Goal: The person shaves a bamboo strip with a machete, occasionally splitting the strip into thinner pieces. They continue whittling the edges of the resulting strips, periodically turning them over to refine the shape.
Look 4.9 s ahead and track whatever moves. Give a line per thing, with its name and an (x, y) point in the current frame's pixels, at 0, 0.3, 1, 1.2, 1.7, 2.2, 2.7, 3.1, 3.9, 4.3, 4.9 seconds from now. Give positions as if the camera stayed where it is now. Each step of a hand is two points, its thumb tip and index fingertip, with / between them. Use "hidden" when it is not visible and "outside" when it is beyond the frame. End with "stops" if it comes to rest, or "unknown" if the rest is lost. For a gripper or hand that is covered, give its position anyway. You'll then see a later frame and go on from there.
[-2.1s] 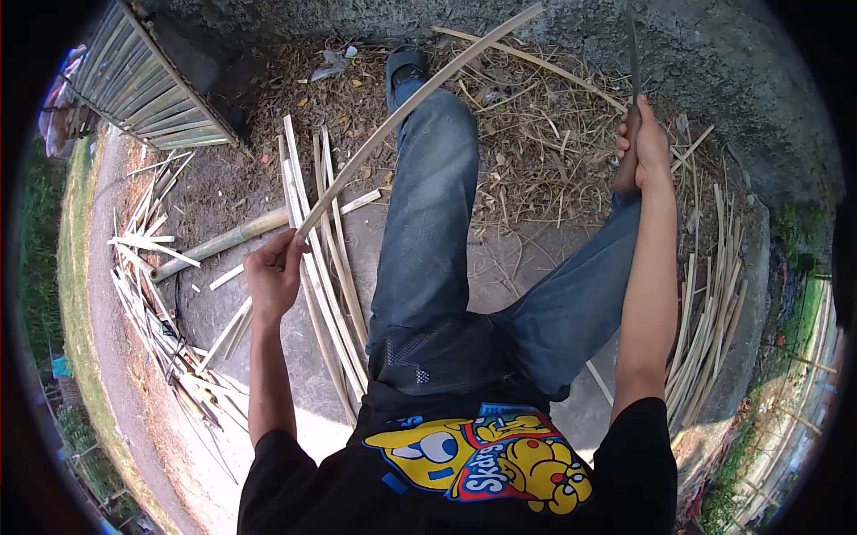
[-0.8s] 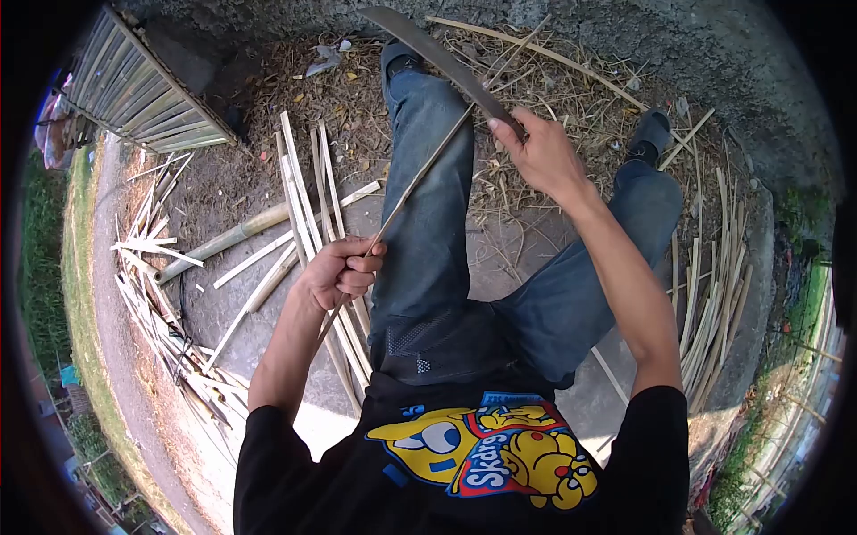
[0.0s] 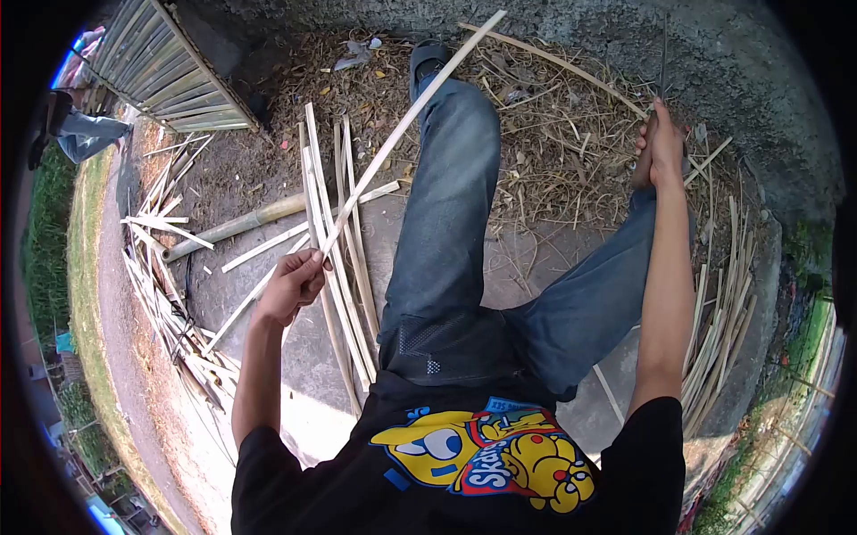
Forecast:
machete with wooden handle: (662, 94) (639, 104) (617, 104) (618, 89) (645, 113) (661, 115) (499, 79) (443, 89) (492, 82) (662, 100) (394, 167)
thin bamboo strip: (382, 158) (390, 119) (267, 115) (401, 164) (461, 179) (467, 158) (453, 159) (454, 160) (457, 146) (375, 128) (477, 152)
left hand: (319, 249)/(327, 267) (355, 183)/(369, 199) (275, 102)/(288, 85) (424, 134)/(434, 125) (503, 192)/(527, 199) (381, 211)/(375, 214) (426, 183)/(422, 181) (418, 194)/(412, 198) (341, 218)/(338, 208) (287, 267)/(296, 274) (413, 206)/(398, 240)
right hand: (654, 97)/(645, 114) (625, 110)/(626, 123) (598, 120)/(601, 129) (597, 109)/(591, 118) (634, 105)/(626, 103) (647, 106)/(632, 112) (532, 142)/(550, 155) (490, 161)/(514, 159) (551, 140)/(569, 147) (660, 107)/(644, 129) (473, 205)/(500, 195)

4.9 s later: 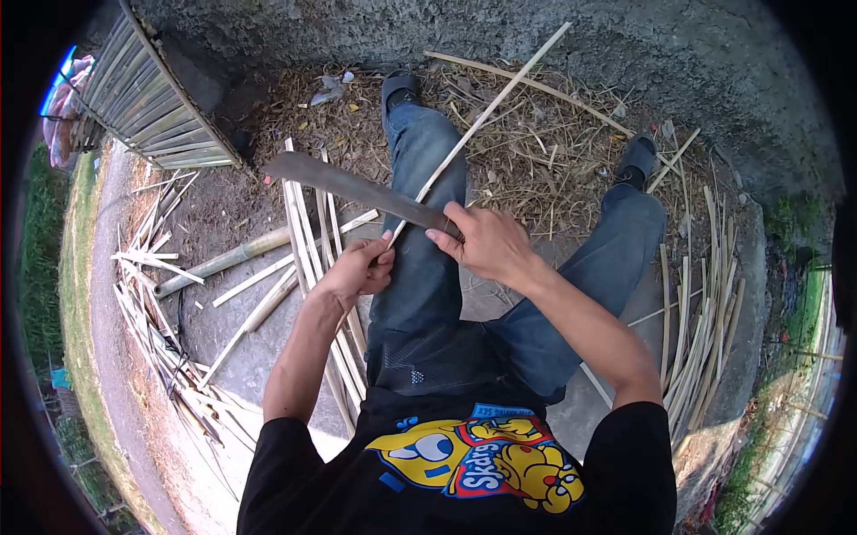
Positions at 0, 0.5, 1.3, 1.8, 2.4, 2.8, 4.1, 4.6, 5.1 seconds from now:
machete with wooden handle: (364, 191) (379, 157) (642, 114) (607, 93) (597, 98) (598, 103) (625, 390) (759, 365) (790, 87)
thin bamboo strip: (439, 171) (416, 179) (379, 197) (365, 173) (366, 158) (325, 160) (314, 270) hidden hidden
wider pale bamboo strip: (597, 387) (597, 387) (597, 387) (597, 387) (597, 387) (597, 387) (613, 394) (736, 318) (734, 81)
left hand: (385, 226)/(373, 259) (379, 230)/(365, 253) (298, 310)/(282, 332) (329, 244)/(330, 276) (332, 224)/(342, 253) (313, 231)/(327, 255) (348, 281)/(337, 272) (368, 165)/(364, 149) (616, 175)/(606, 105)
right hand: (439, 220)/(464, 210) (442, 192)/(471, 180) (636, 103)/(634, 130) (608, 99)/(610, 120) (600, 105)/(603, 128) (601, 104)/(604, 132) (610, 365)/(608, 371) (739, 308)/(751, 321) (715, 69)/(746, 73)

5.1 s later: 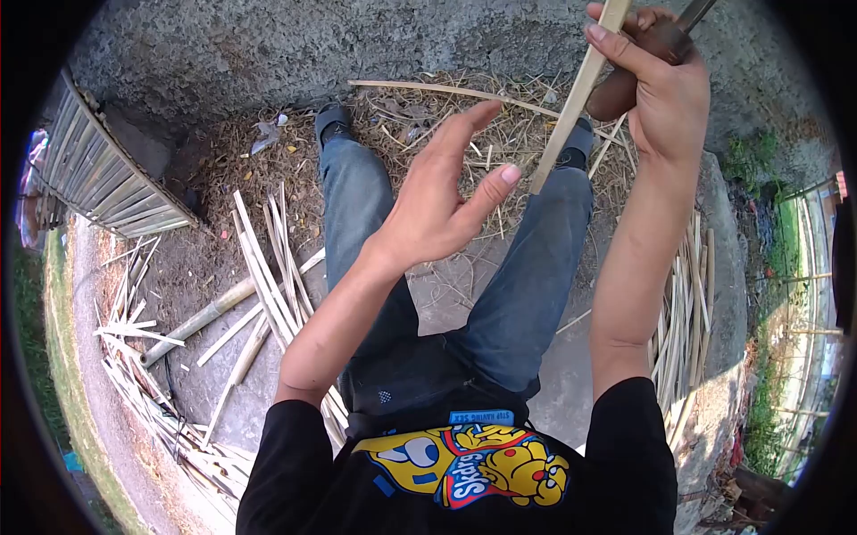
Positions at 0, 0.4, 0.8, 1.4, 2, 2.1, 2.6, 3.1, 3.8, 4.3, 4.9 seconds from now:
machete with wooden handle: (690, 19) (515, 31) (302, 199) (316, 178) (487, 77) (438, 101) (380, 111) (487, 80) (619, 83) (513, 86) (457, 174)
wider pale bamboo strip: (605, 33) (448, 56) (366, 145) (376, 175) (391, 188) (396, 184) (387, 189) (394, 230) (322, 179) (379, 104) (318, 126)
left hand: (513, 169)/(492, 102) (377, 175)/(386, 195) (314, 261)/(319, 283) (311, 322)/(311, 336) (295, 341)/(291, 351) (302, 326)/(296, 335) (310, 331)/(306, 345) (285, 354)/(280, 363) (231, 368)/(228, 374) (179, 223)/(165, 216) (170, 78)/(279, 97)
right hand: (597, 29)/(636, 22) (436, 74)/(461, 69) (368, 232)/(404, 224) (375, 205)/(413, 195) (488, 85)/(488, 117) (446, 122)/(459, 146) (417, 150)/(443, 163) (489, 97)/(505, 127) (605, 82)/(602, 106) (467, 71)/(474, 77) (437, 175)/(429, 197)

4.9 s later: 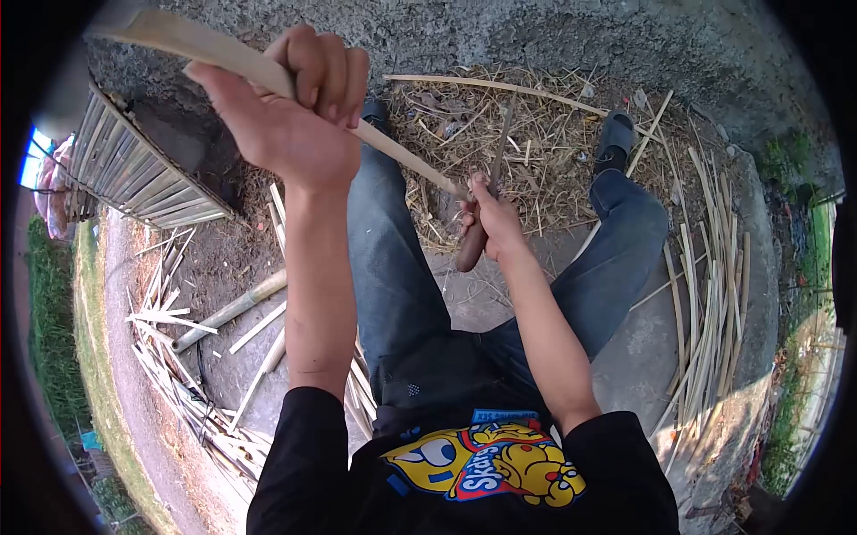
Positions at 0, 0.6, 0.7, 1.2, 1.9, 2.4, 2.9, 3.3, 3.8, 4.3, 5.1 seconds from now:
machete with wooden handle: (494, 171) (477, 191) (449, 235) (601, 125) (452, 187) (453, 222) (468, 155) (529, 135) (518, 126) (506, 136) (459, 211)
wider pale bamboo strip: (351, 123) (418, 139) (415, 132) (388, 115) (404, 169) (411, 129) (407, 103) (399, 107) (416, 118) (412, 106) (409, 111)
left hand: (188, 86)/(304, 99) (291, 70)/(355, 95) (300, 51)/(365, 86) (282, 27)/(332, 60) (370, 9)/(407, 4) (353, 23)/(400, 15) (339, 25)/(390, 29) (322, 30)/(370, 26) (339, 22)/(377, 27) (332, 21)/(371, 32) (324, 31)/(364, 54)
right hand: (475, 172)/(466, 194) (492, 228)/(462, 267) (473, 236)/(457, 276) (639, 127)/(549, 166) (465, 206)/(462, 240) (463, 215)/(461, 249) (479, 177)/(457, 212) (521, 153)/(480, 187) (509, 144)/(474, 182) (504, 153)/(476, 192) (462, 214)/(455, 250)

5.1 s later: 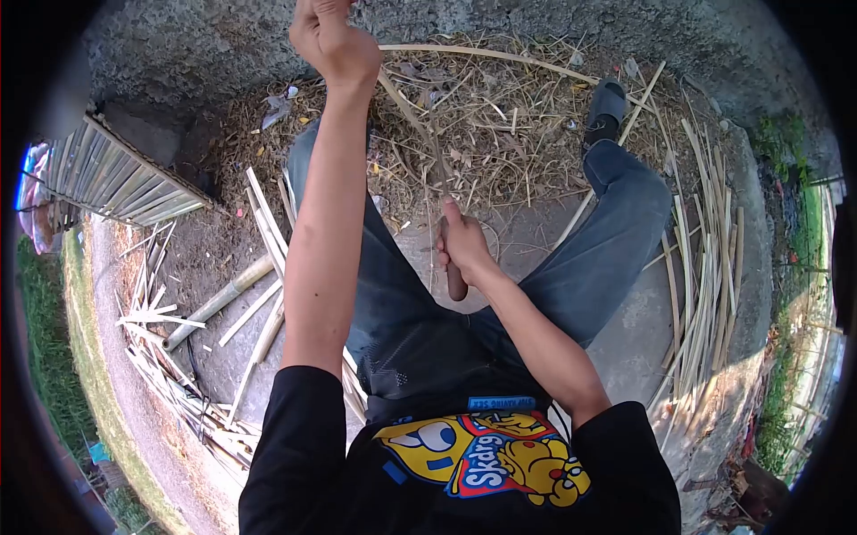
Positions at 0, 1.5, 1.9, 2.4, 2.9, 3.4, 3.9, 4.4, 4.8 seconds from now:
machete with wooden handle: (443, 185) (470, 138) (426, 146) (449, 177) (419, 143) (437, 154) (441, 166) (442, 174) (459, 186)
wider pale bamboo strip: (382, 76) (381, 78) (386, 81) (394, 92) (370, 91) (381, 91) (361, 83) (342, 87) (336, 86)
left hand: outside/(329, 17) outside/(330, 22) outside/(335, 14) outside/(349, 17) outside/(320, 29) outside/(335, 26) outside/(301, 20) (246, 13)/(273, 31) (242, 17)/(268, 36)
right hand: (447, 188)/(441, 227) (463, 156)/(444, 170) (434, 163)/(418, 174) (450, 178)/(441, 198) (420, 145)/(423, 172) (436, 163)/(432, 191) (445, 170)/(442, 192) (446, 190)/(446, 201) (461, 197)/(449, 216)

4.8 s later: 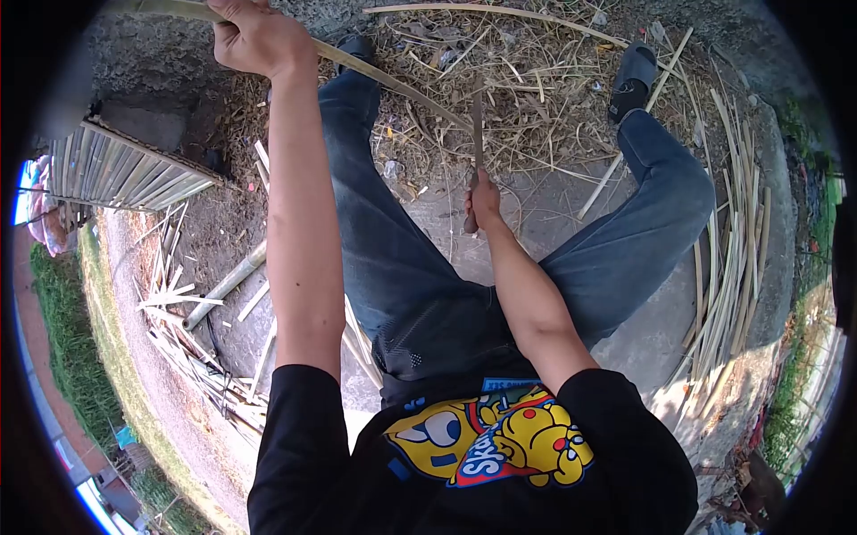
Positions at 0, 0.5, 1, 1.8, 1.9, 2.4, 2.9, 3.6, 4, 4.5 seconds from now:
machete with wooden handle: (478, 150) (465, 79) (414, 119) (412, 99) (437, 121) (440, 135) (446, 142) (470, 148) (459, 131) (536, 108)
wider pale bamboo strip: (328, 52) (329, 31) (327, 37) (349, 34) (346, 37) (335, 39) (322, 41) (269, 92) (254, 199) (233, 245)
left hand: outside/(245, 10) outside/(266, 13) outside/(270, 12) outside/(280, 13) outside/(276, 15) (209, 6)/(264, 15) (198, 6)/(258, 14) (106, 95)/(149, 84) (61, 338)/(78, 323) (65, 392)/(76, 388)
right hand: (481, 162)/(469, 182) (474, 99)/(456, 124) (417, 130)/(423, 150) (424, 125)/(427, 143) (444, 144)/(447, 158) (443, 149)/(442, 163) (448, 149)/(446, 168) (469, 156)/(464, 173) (442, 130)/(450, 140) (504, 107)/(503, 116)

